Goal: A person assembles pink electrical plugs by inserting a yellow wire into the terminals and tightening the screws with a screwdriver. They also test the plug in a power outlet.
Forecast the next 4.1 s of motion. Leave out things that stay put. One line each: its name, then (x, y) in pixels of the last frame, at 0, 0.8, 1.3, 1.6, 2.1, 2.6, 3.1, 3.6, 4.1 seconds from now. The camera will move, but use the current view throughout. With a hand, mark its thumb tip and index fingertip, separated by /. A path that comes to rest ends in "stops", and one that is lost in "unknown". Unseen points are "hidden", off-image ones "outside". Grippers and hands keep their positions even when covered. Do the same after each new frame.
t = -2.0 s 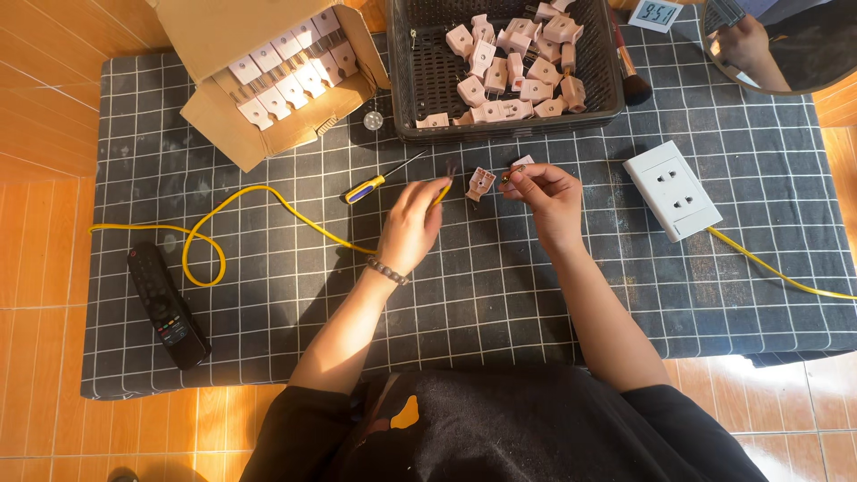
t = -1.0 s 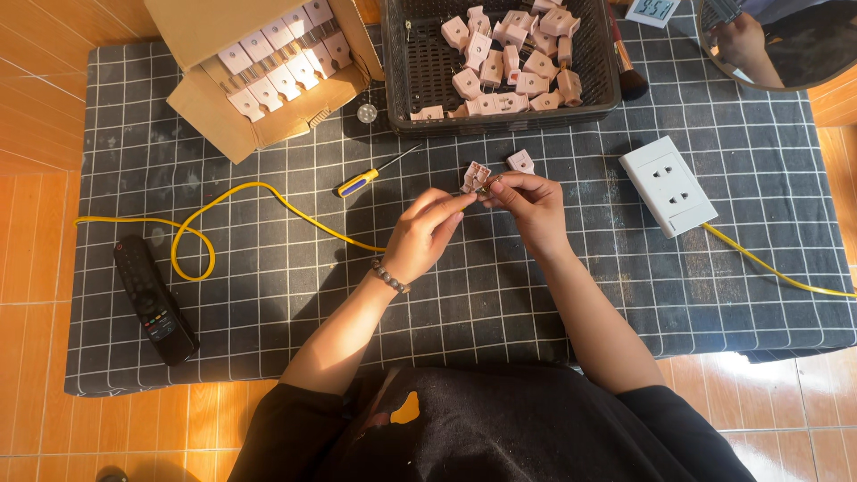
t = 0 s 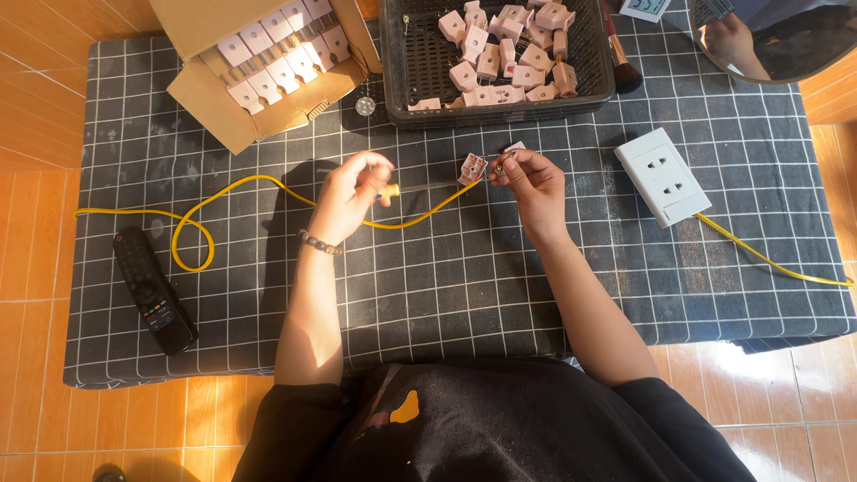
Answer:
yellow and blue screwdriver: (386, 191) (408, 185) (410, 188) (413, 185) (410, 184) (412, 188) (410, 186) (415, 191) (438, 207)
left hand: (388, 169)/(395, 168) (414, 188)/(420, 178) (401, 172)/(413, 167) (406, 175)/(414, 163) (416, 186)/(421, 164) (411, 180)/(415, 161) (409, 182)/(421, 166) (440, 204)/(436, 179) (448, 208)/(447, 203)
right hand: (508, 158)/(502, 159) (492, 169)/(490, 169) (487, 173)/(485, 174) (490, 170)/(489, 170) (491, 173)/(489, 171) (489, 173)/(487, 171) (486, 172)/(485, 171) (493, 164)/(491, 167) (517, 162)/(526, 158)

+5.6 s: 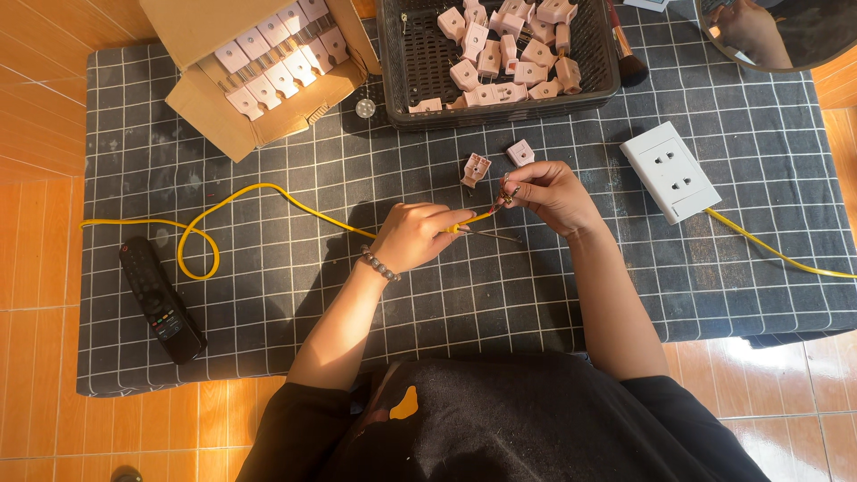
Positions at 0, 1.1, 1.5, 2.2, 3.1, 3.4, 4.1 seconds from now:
yellow and blue screwdriver: (453, 229) (419, 191) (418, 191) (418, 193) (420, 193) (421, 195) (392, 171)
metal plug pin: (513, 194) (503, 180) (500, 180) (496, 181) (500, 179) (500, 179) (491, 181)
left hand: (458, 227)/(472, 216) (420, 191)/(423, 187) (414, 186)/(420, 187) (404, 183)/(417, 172) (409, 186)/(421, 170) (409, 186)/(419, 163) (394, 175)/(402, 164)
right hand: (506, 187)/(504, 181) (509, 167)/(510, 166) (501, 169)/(505, 166) (494, 171)/(499, 167) (495, 170)/(498, 165) (497, 170)/(501, 166) (481, 171)/(484, 167)

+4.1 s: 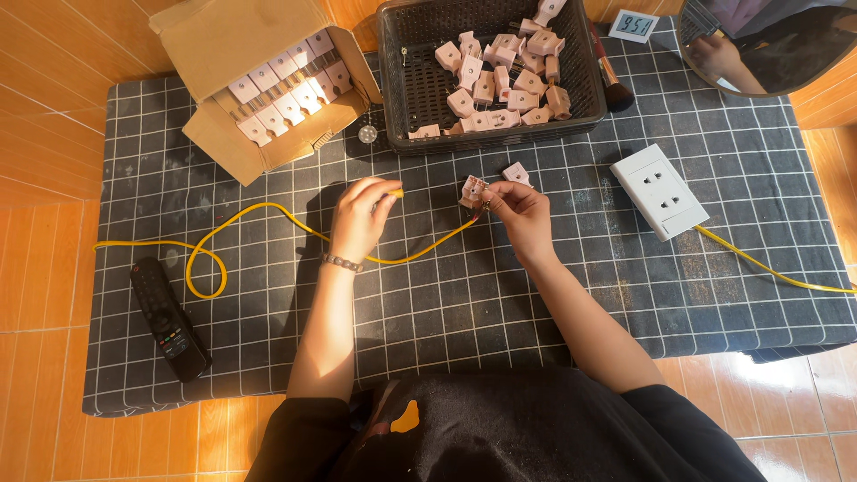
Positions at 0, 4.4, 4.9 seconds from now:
yellow wire: (273, 205) (279, 189) (281, 188)
metal plug pin: (487, 201) (467, 169) (470, 163)
left hand: (395, 196)/(403, 186) (444, 219)/(448, 209) (447, 221)/(454, 209)

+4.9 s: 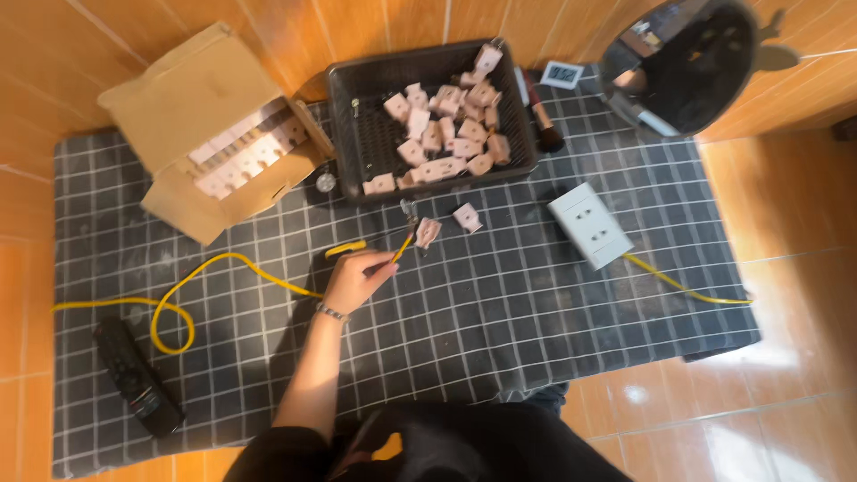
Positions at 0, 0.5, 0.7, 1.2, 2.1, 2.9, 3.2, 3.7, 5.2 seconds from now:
yellow wire: (238, 254) (256, 269) (255, 272) (248, 283) (255, 289) stops
pink plug shell half: (467, 217) (467, 217) (467, 217) (456, 232) (436, 244) (421, 265) (421, 266) (423, 263) (426, 288)
metal plug pin: (406, 210) (423, 229) (425, 223) (430, 233) (425, 234) hidden hidden hidden (417, 270)
metal plug pin: (414, 213) (431, 232) (433, 234) (440, 237) (438, 234) hidden hidden hidden (423, 272)
left hand: (397, 266)/(402, 254) (410, 279)/(412, 271) (409, 278)/(409, 271) (409, 287)/(411, 278) (413, 286)/(426, 268) (403, 270)/(407, 260) (417, 254)/(423, 250) (413, 249)/(419, 248) (417, 276)/(421, 279)

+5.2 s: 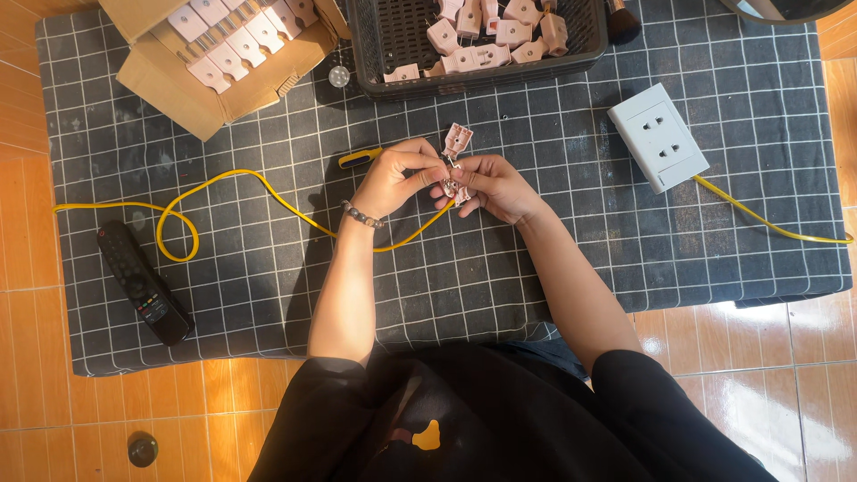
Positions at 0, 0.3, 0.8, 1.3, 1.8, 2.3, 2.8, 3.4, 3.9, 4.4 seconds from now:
pink plug shell half: (457, 139) (457, 139) (457, 139) (457, 139) (457, 139) (457, 139) (450, 131) (434, 125) (471, 141) (470, 142)
pink plug shell half: (457, 190) (457, 191) (456, 195) (488, 136) (495, 134) (493, 132) (493, 129) (493, 128) (483, 136) (477, 144)
metal plug pin: (447, 166) (446, 167) (446, 173) (488, 123) (500, 119) (495, 117) (492, 112) (493, 109) hidden hidden
metal plug pin: (455, 169) (456, 173) (457, 179) (500, 126) (511, 123) (506, 120) (502, 113) (502, 110) hidden hidden
left hand: (448, 172)/(451, 177) (447, 175)/(449, 179) (449, 181)/(452, 180) (467, 160)/(456, 139) (471, 170)/(485, 151) (474, 170)/(483, 158) (455, 163)/(464, 142) (451, 140)/(433, 97) (476, 165)/(476, 136) (469, 161)/(473, 135)
right hand: (451, 171)/(437, 180) (448, 182)/(436, 185) (445, 193)/(437, 196) (477, 125)/(468, 121) (491, 118)/(485, 113) (489, 119)/(483, 112) (490, 115)/(480, 108) (492, 116)/(479, 112) (467, 130)/(459, 119) (468, 144)/(458, 119)

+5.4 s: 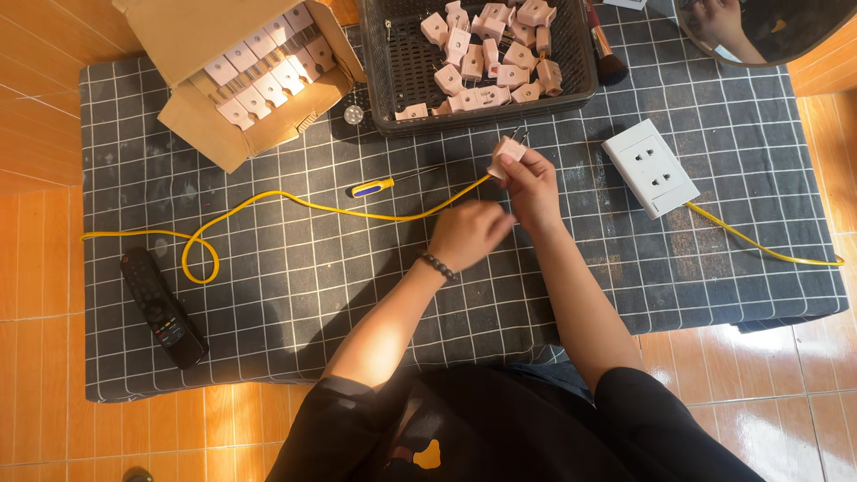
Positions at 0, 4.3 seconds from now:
yellow wire: (280, 193) (253, 173)
pink plug shell half: (506, 155) (453, 179)
pink plug shell half: (510, 159) (455, 183)
left hand: (509, 218)/(498, 221) (445, 174)/(434, 199)
right hand: (500, 153)/(497, 149) (649, 475)/outside

